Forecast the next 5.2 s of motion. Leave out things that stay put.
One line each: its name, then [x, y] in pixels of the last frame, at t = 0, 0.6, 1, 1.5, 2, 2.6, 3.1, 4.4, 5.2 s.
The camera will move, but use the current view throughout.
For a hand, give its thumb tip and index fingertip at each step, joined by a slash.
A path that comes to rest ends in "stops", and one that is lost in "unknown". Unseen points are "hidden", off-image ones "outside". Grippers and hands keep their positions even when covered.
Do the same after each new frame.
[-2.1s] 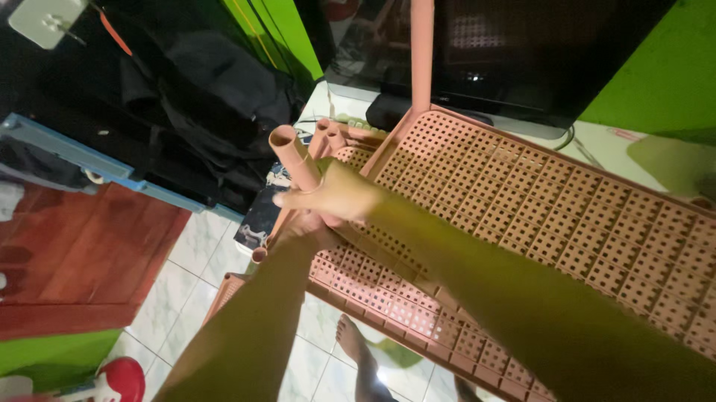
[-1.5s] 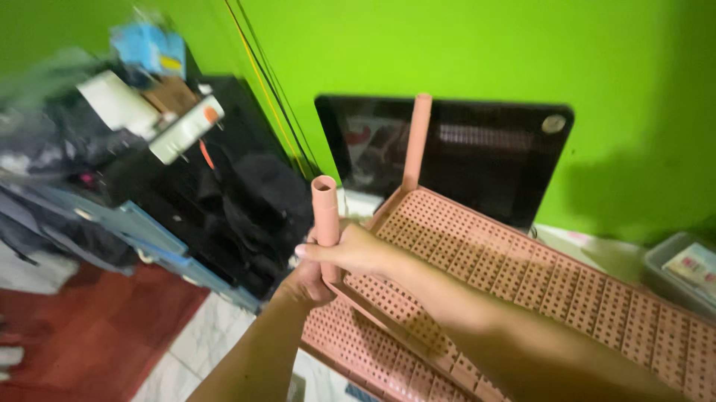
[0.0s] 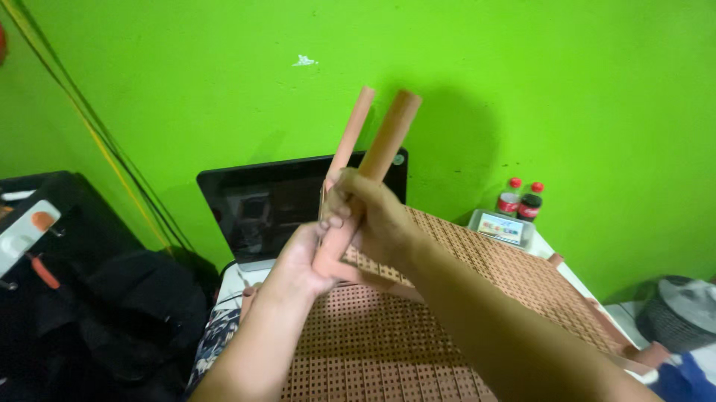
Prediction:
pink perforated plastic shelf panel: [492, 277] [483, 272] [485, 267] [436, 278] [477, 270] [426, 271] [466, 272] [471, 268] [416, 264]
pink plastic tube leg: [368, 179] [393, 167] [387, 173] [380, 185] [388, 181] [385, 175] [395, 183] [401, 180] [386, 168]
left hand: [331, 223]/[340, 217] [358, 201]/[364, 191] [354, 209]/[370, 198] [349, 232]/[360, 229] [347, 230]/[362, 220] [351, 208]/[364, 213] [361, 220]/[367, 216] [358, 218]/[365, 213] [347, 217]/[359, 211]
right hand: [339, 175]/[341, 190] [361, 151]/[372, 178] [349, 157]/[358, 182] [369, 158]/[375, 183] [367, 153]/[371, 169] [381, 181]/[375, 192] [363, 171]/[373, 198] [367, 164]/[370, 184] [373, 138]/[392, 170]

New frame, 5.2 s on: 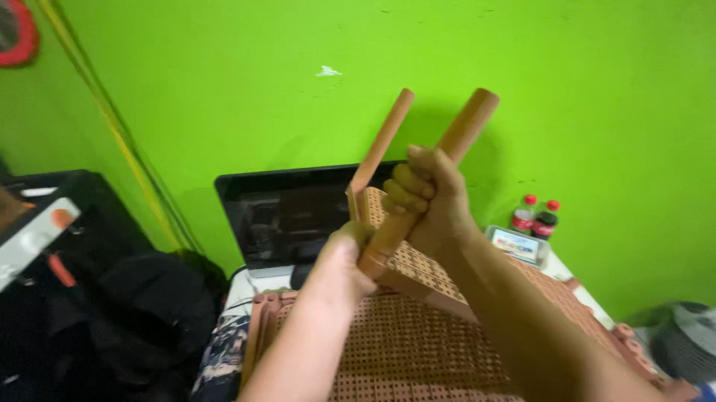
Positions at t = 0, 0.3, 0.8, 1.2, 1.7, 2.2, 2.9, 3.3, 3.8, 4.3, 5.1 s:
pink perforated plastic shelf panel: [439, 277] [497, 286] [458, 268] [451, 278] [474, 279] [469, 279] [468, 282] [479, 283] [477, 283] [478, 282] [472, 288]
pink plastic tube leg: [428, 179] [436, 184] [438, 173] [421, 187] [413, 196] [417, 194] [414, 198] [415, 198] [419, 200] [417, 204] [426, 205]
left hand: [370, 225]/[381, 221] [373, 232]/[388, 220] [371, 222]/[380, 221] [366, 234]/[372, 230] [363, 241]/[372, 237] [362, 240]/[373, 237] [360, 245]/[369, 241] [364, 247]/[376, 240] [366, 245]/[375, 242] [365, 245]/[375, 242] [374, 247]/[379, 244]
right hand: [417, 148]/[433, 180] [416, 156]/[424, 170] [478, 106]/[461, 127] [447, 138]/[415, 151] outside [456, 85]/[440, 57] [496, 2]/outside outside [457, 62]/[395, 57] [455, 81]/[395, 83] [561, 72]/[460, 66]

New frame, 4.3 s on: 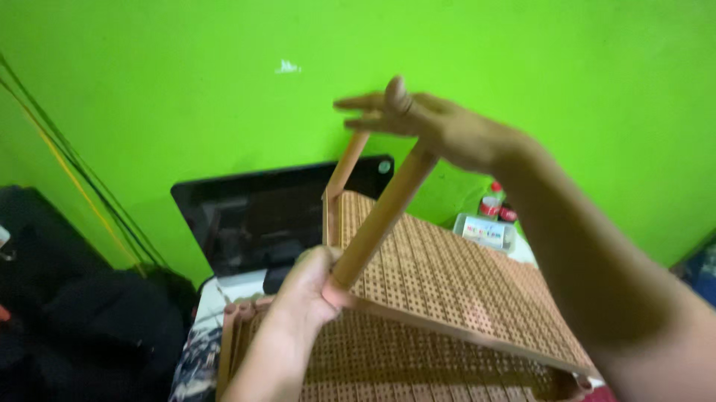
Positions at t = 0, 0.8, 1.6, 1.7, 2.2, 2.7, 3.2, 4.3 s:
pink perforated plastic shelf panel: [453, 279] [448, 286] [467, 281] [467, 282] [464, 287] [421, 283] [469, 286] [470, 278]
pink plastic tube leg: [387, 209] [399, 208] [385, 195] [385, 194] [395, 197] [401, 195] [390, 191] [390, 185]
left hand: [341, 253]/[351, 249] [351, 254]/[355, 250] [347, 236]/[356, 231] [345, 242]/[356, 230] [349, 246]/[359, 237] [349, 240]/[355, 235] [345, 244]/[353, 232] [342, 230]/[354, 225]
right hand: [408, 91]/[355, 93] [506, 76]/[415, 74] [364, 179]/[386, 208] [364, 179]/[383, 204] [370, 174]/[377, 199] [404, 223]/[390, 210] [369, 174]/[387, 199] [370, 173]/[386, 202]

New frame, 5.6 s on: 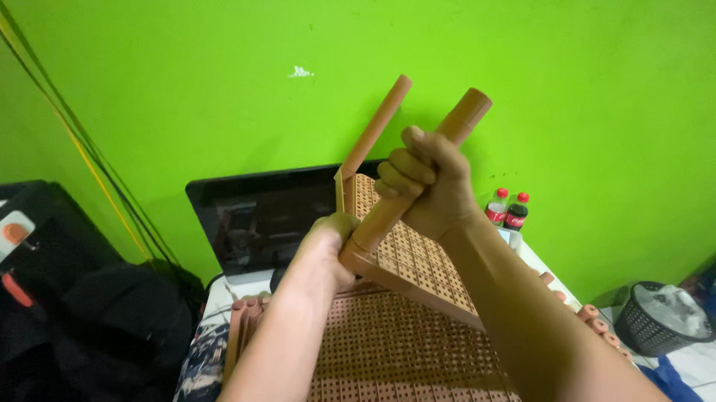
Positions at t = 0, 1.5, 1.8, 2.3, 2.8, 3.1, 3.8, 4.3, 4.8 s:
pink perforated plastic shelf panel: [425, 262] [481, 280] [429, 270] [481, 273] [475, 277] [481, 276] [485, 277] [480, 275] [429, 269]
pink plastic tube leg: [420, 173] [424, 173] [415, 166] [414, 173] [415, 179] [404, 174] [410, 166] [414, 167] [419, 167]
left hand: [359, 221]/[368, 219] [360, 231]/[368, 230] [361, 203]/[372, 205] [365, 224]/[374, 214] [361, 225]/[372, 219] [359, 218]/[370, 211] stops
right hand: [418, 127]/[431, 161] [400, 150]/[408, 167] [391, 168]/[389, 174] [392, 159]/[406, 189] [390, 161]/[397, 182] [371, 149]/[375, 168] [385, 158]/[403, 184] [382, 152]/[395, 170] [386, 162]/[388, 169]

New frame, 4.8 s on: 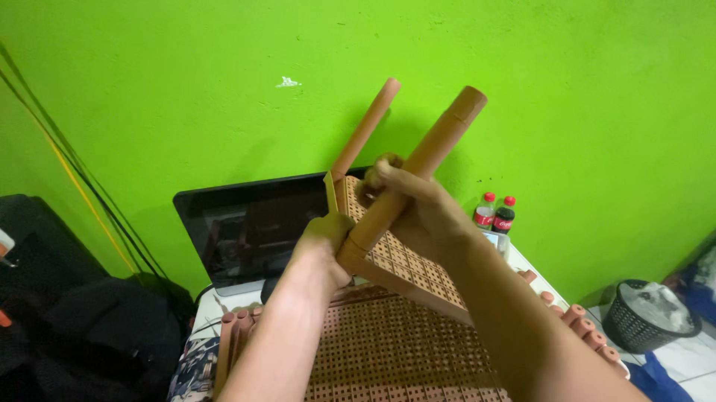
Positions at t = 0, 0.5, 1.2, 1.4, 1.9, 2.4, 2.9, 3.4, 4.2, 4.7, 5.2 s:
pink perforated plastic shelf panel: [423, 270] [472, 275] [417, 281] [417, 275] [470, 275] [412, 282] [409, 280] [471, 272] [407, 270] [457, 271] [414, 276]
pink plastic tube leg: [415, 170] [413, 176] [412, 176] [420, 173] [415, 177] [408, 181] [408, 179] [407, 179] [412, 179] [394, 182] [397, 191]
left hand: [351, 220]/[354, 221] [358, 227]/[366, 219] [351, 224]/[363, 221] [355, 221]/[360, 221] [362, 234]/[377, 228] [348, 227]/[351, 226] [348, 231]/[350, 229] [340, 231]/[352, 232] [351, 225]/[353, 220] [350, 237]/[354, 235] [340, 233]/[343, 233]
right hand: [382, 166]/[383, 172] [385, 168]/[395, 196] [377, 165]/[378, 185] [399, 156]/[397, 174] [384, 162]/[396, 191] [401, 176]/[390, 184] [403, 177]/[393, 188] [376, 159]/[393, 184] [430, 174]/[409, 193] [362, 170]/[378, 190] [380, 196]/[376, 198]

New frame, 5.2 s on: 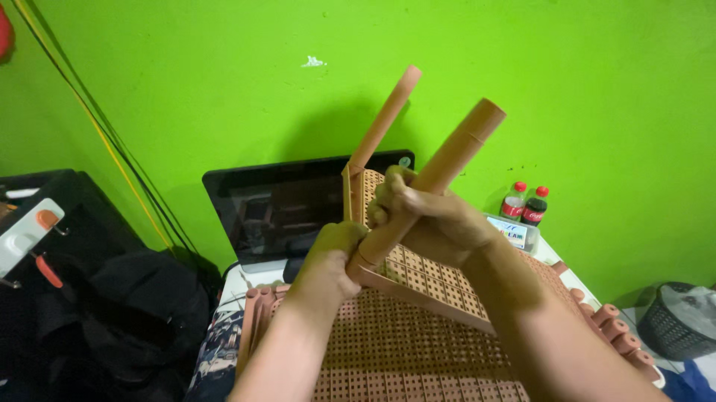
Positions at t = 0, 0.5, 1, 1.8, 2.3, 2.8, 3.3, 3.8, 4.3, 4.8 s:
pink perforated plastic shelf panel: [442, 274] [501, 268] [492, 278] [510, 280] [482, 281] [479, 271] [493, 276] [486, 280] [484, 282] [479, 278]
pink plastic tube leg: [426, 185] [419, 188] [422, 195] [415, 191] [389, 200] [378, 201] [390, 204] [394, 203] [393, 204] [386, 204]
left hand: [365, 227]/[367, 227] [367, 236]/[368, 237] [365, 239]/[370, 246] [364, 236]/[370, 232] [360, 248]/[374, 238] [350, 249]/[359, 241] [357, 249]/[366, 243] [355, 256]/[371, 249] [357, 241]/[366, 236] [359, 240]/[369, 239]
right hand: [408, 191]/[404, 192] [402, 171]/[421, 199] [398, 164]/[410, 192] [406, 176]/[404, 194] [366, 176]/[377, 201] [339, 190]/[350, 201] [367, 187]/[385, 209] [369, 173]/[382, 190] [370, 213]/[361, 192] [350, 200]/[367, 221]

